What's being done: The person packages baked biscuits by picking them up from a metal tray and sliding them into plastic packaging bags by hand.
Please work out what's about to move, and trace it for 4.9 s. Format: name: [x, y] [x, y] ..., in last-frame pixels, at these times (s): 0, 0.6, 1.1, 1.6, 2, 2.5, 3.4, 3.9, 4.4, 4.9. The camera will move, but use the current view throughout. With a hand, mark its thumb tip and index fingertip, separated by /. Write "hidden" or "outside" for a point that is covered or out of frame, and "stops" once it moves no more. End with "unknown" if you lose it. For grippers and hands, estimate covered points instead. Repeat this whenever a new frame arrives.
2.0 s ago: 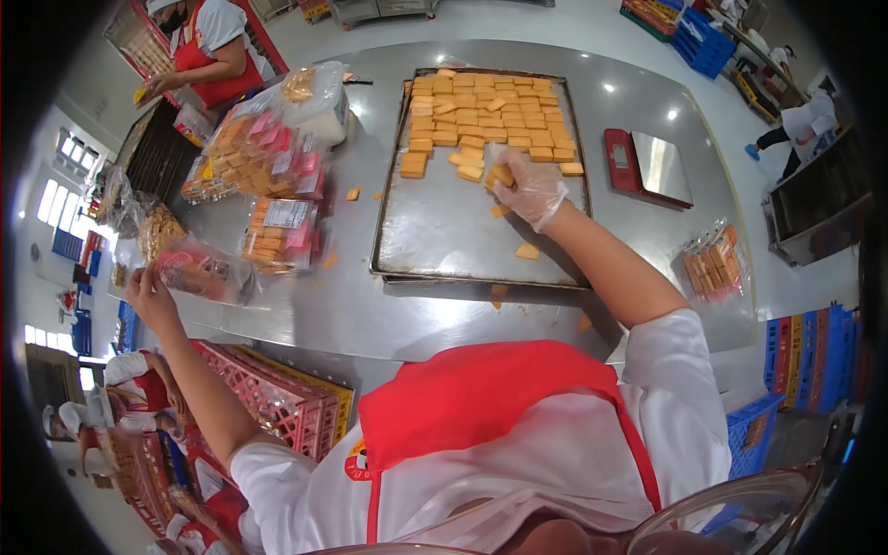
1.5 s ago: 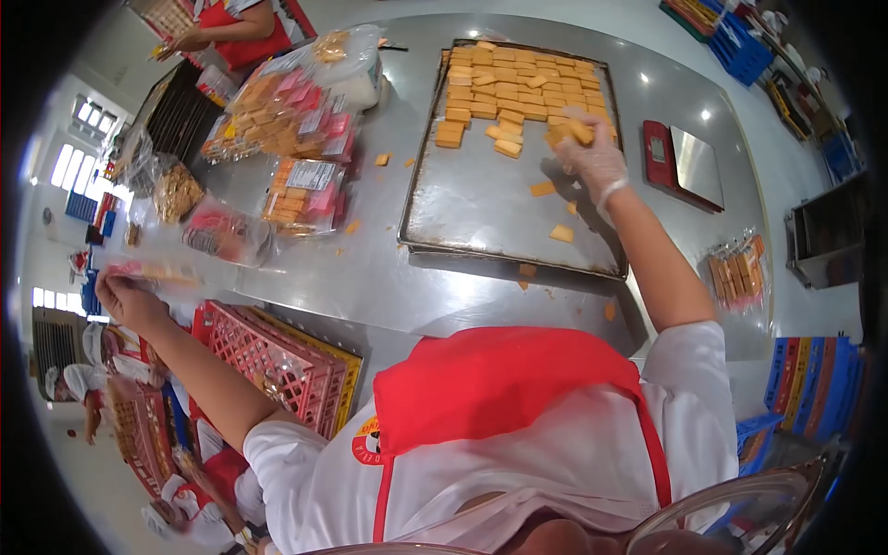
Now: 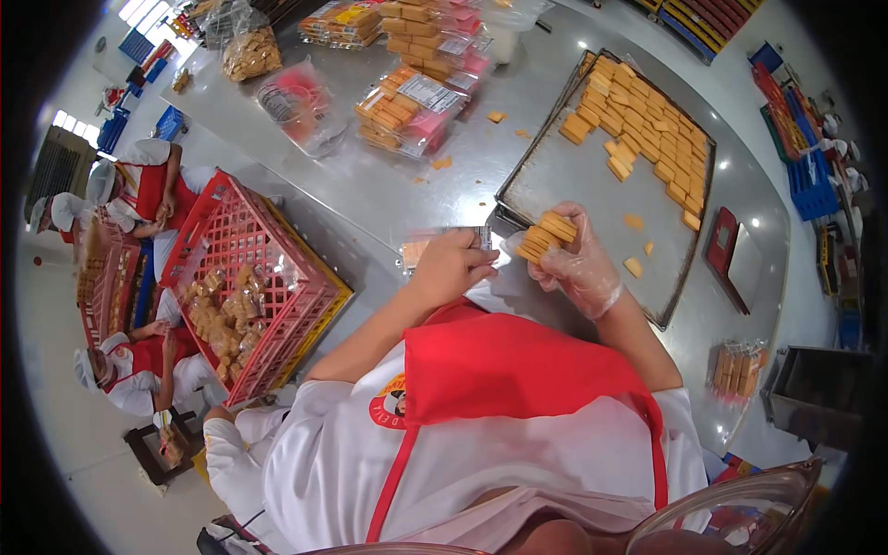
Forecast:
clear printed plastic biscuit bag: [441, 250] [467, 265] [475, 294] [557, 217] [560, 182] [533, 173] [554, 262] [424, 197] [439, 197] [158, 139]
stack of golden biscuits: [547, 236] [496, 265] [486, 299] [508, 211] [524, 138] [495, 158] [501, 248] [428, 195] [444, 192] [181, 150]
left hand: [491, 276]/[493, 256] [465, 259]/[467, 260] [501, 249]/[496, 254] [576, 231]/[570, 225] [495, 167]/[524, 148] [519, 190]/[540, 159] [500, 253]/[499, 234] [412, 186]/[433, 180] [423, 173]/[456, 188] [149, 177]/[153, 145]
right hand: [544, 259]/[555, 214] [508, 276]/[492, 253] [503, 310]/[482, 302] [521, 239]/[501, 208] [534, 214]/[519, 162] [504, 198]/[507, 148] [544, 272]/[532, 243] [684, 195]/[685, 197] [710, 209]/[705, 207] [689, 209]/[689, 205]

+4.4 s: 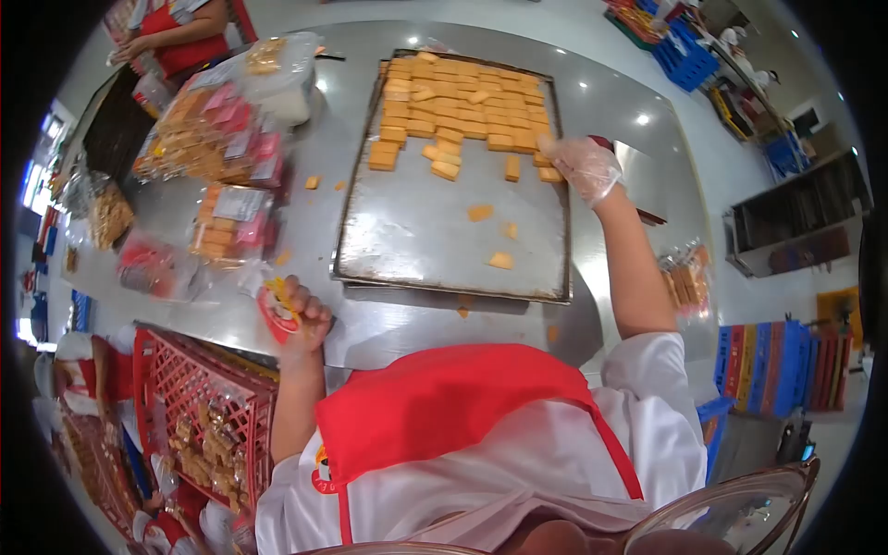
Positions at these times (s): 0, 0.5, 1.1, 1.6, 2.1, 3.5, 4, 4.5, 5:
clear printed plastic biscuit bag: [279, 305] [68, 381] [295, 322] [297, 316] [301, 312] [361, 318] [371, 311] [387, 311] [399, 334]
stack of golden biscuits: [282, 298] [85, 381] [302, 326] [306, 327] [312, 325] [325, 333] [339, 329] [349, 329] [361, 338]
stack of golden biscuits: hidden hidden hidden [564, 154] [547, 180] [441, 287] [429, 284] [408, 311] [395, 339]
left hand: [257, 290]/[286, 291] [80, 411]/[68, 386] [274, 316]/[298, 318] [284, 314]/[297, 304] [287, 313]/[301, 300] [303, 328]/[323, 303] [339, 337]/[342, 313] [351, 332]/[352, 302] [382, 350]/[372, 322]
right hand: [562, 154]/[557, 154] [542, 164]/[541, 160] [539, 168]/[542, 166] [558, 163]/[564, 163] [550, 182]/[557, 172] [462, 305]/[431, 249] [433, 310]/[413, 289] [437, 329]/[404, 314] [412, 329]/[400, 329]

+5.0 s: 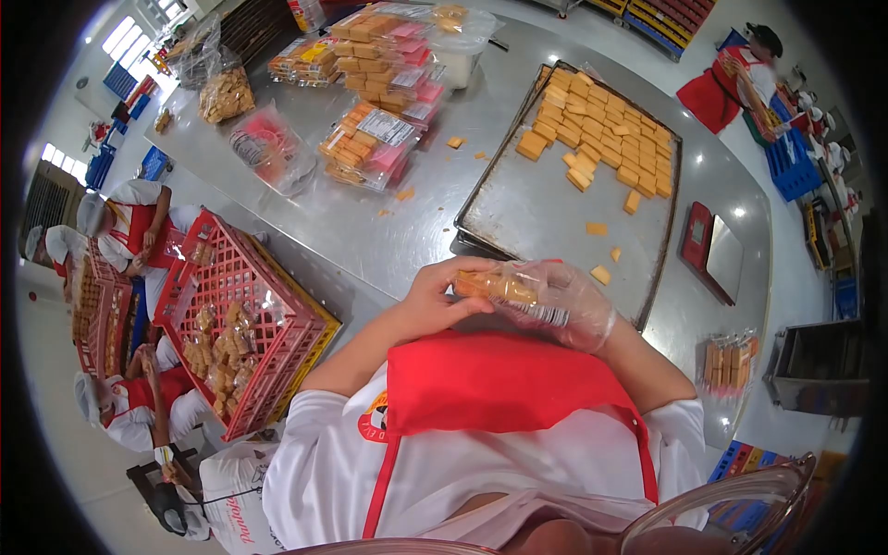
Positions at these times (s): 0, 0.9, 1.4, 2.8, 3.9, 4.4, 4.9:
clear printed plastic biscuit bag: [513, 291] [509, 268] [505, 270] [455, 283] [447, 287] [450, 288] [455, 289]
stack of golden biscuits: [472, 284] [462, 253] [467, 268] [434, 277] [430, 283] stops
stack of golden biscuits: [515, 291] [491, 245] [489, 256] [452, 287] [445, 297] stops
rectangular golden biscuit: [631, 203] [631, 203] [631, 203] [631, 203] [618, 221] stops
left hand: [485, 303]/[489, 274] [486, 268]/[479, 231] [486, 262]/[487, 234] [421, 266]/[438, 254] [411, 267]/[431, 251] [416, 268]/[428, 256] [418, 266]/[434, 258]
right hand: [536, 287]/[521, 286] [521, 289]/[503, 261] [532, 276]/[518, 237] [603, 224]/[598, 214] [624, 218]/[632, 216] [629, 218]/[636, 219] [623, 225]/[632, 224]

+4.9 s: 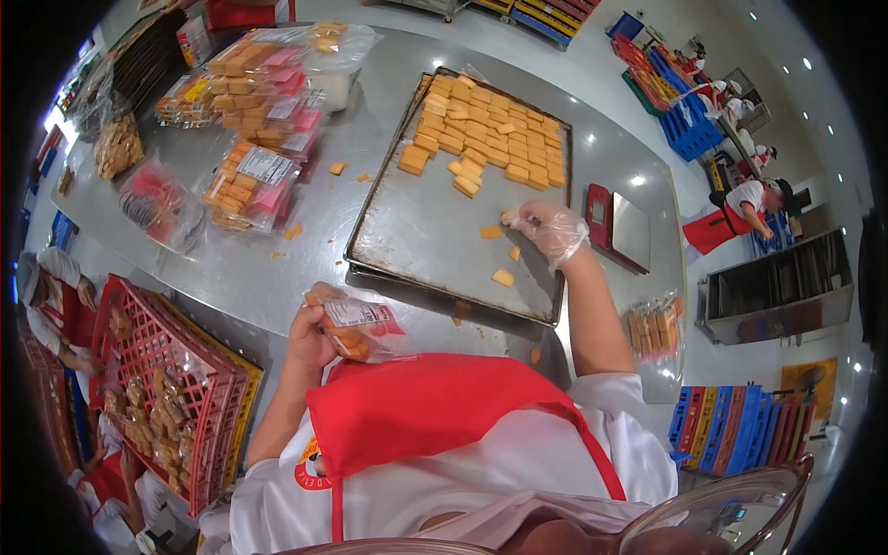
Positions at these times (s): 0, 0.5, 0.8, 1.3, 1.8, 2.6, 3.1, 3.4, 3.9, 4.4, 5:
clear printed plastic biscuit bag: [358, 323] [356, 324] [356, 323] [357, 323] [357, 321] [329, 285] [342, 296] [344, 296] [351, 317] [362, 330] [403, 338]
stack of golden biscuits: [339, 323] [338, 325] [338, 324] [337, 323] [338, 323] [285, 299] [289, 300] [289, 305] [295, 316] [314, 326] [342, 335]
stack of golden biscuits: [355, 334] [353, 336] [353, 334] [354, 334] [355, 334] [305, 288] [310, 292] [311, 296] [327, 312] [350, 325] [371, 338]
small bunch of golden biscuits: hidden hidden hidden [528, 217] [536, 207] [414, 292] [419, 296] [422, 302] [422, 310] [407, 329] [399, 340]
left hand: [316, 307]/[331, 296] [316, 311]/[330, 297] [316, 310]/[332, 294] [318, 310]/[327, 295] [317, 307]/[333, 292] [307, 304]/[298, 286] [311, 306]/[303, 286] [312, 308]/[299, 289] [317, 329]/[310, 305] [335, 342]/[327, 313] [362, 349]/[361, 325]
right hand: [518, 224]/[527, 221] [534, 211]/[543, 209] [537, 210]/[544, 205] [518, 219]/[525, 217] [530, 210]/[532, 205] [423, 297]/[418, 283] [422, 300]/[411, 286] [423, 308]/[405, 300] [420, 318]/[409, 311] [427, 331]/[422, 333] [427, 356]/[392, 345]

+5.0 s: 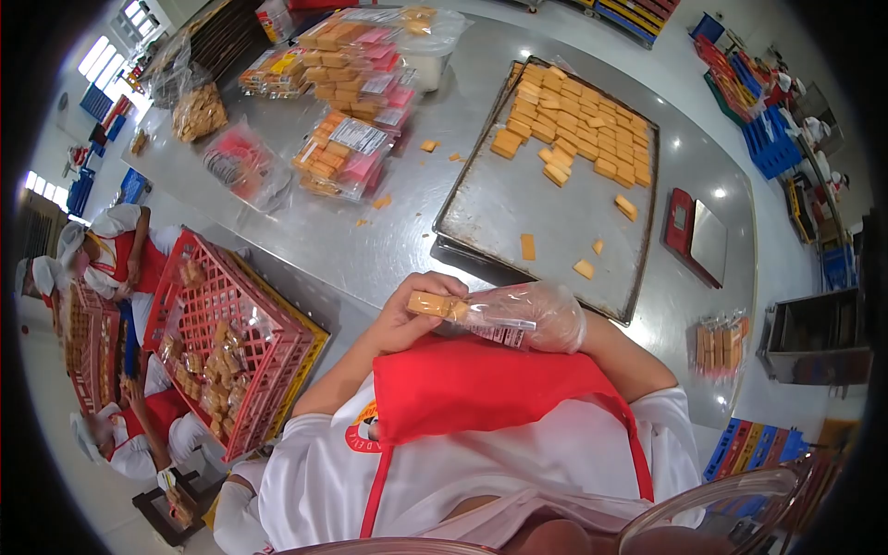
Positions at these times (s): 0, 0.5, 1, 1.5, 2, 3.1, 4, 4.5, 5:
clear printed plastic biscuit bag: [483, 312] [493, 306] [491, 293] [483, 304] [482, 302] [469, 290] [468, 285] [465, 291] [462, 275]
stack of golden biscuits: [423, 302] [439, 295] [442, 284] [438, 292] [433, 291] [425, 284] [431, 283] [433, 286] [430, 275]
small bunch of golden biscuits: [479, 314] [482, 300] [480, 281] [464, 287] [461, 284] [450, 274] [446, 271] [446, 276] [445, 261]
left hand: [440, 318]/[443, 294] [455, 318]/[462, 288] [465, 305]/[462, 268] [460, 307]/[454, 251] [460, 301]/[450, 256] [454, 284]/[430, 239] [450, 277]/[431, 234] [450, 281]/[438, 249] [447, 282]/[421, 220]
right hand: [503, 333]/[472, 317] [494, 313]/[478, 304] [490, 278]/[472, 273] [479, 287]/[461, 291] [479, 275]/[457, 279] [478, 310]/[463, 282] [477, 294]/[462, 275] [473, 298]/[470, 297] [503, 250]/[469, 265]

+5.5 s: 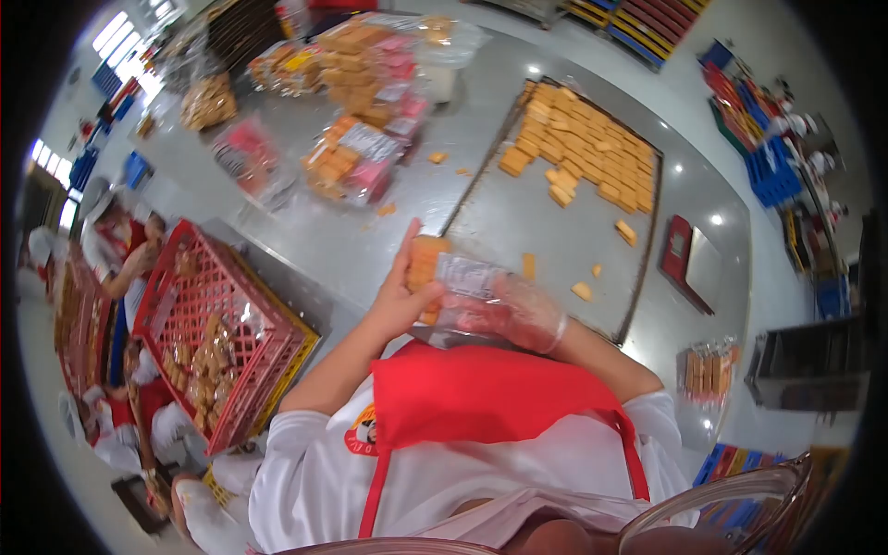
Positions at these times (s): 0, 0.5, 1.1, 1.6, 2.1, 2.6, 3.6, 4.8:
clear printed plastic biscuit bag: [461, 287] [344, 265] [347, 257] stops
handful of golden biscuits: [562, 187] [566, 187] [558, 178] [551, 198] [540, 218] [552, 222] [570, 235] [640, 215]
left hand: [442, 286]/[411, 223] [318, 246]/[350, 221] [322, 239]/[355, 220] [321, 239]/[353, 220] [321, 239]/[353, 219] [321, 238]/[353, 219] [321, 240]/[352, 220] [326, 235]/[353, 219]
right hand: [499, 276]/[460, 273] [585, 193]/[583, 183] [566, 175]/[566, 176] [552, 196]/[560, 195] [538, 222]/[548, 218] [557, 215]/[570, 214] [573, 237]/[581, 232] [636, 218]/[646, 223]

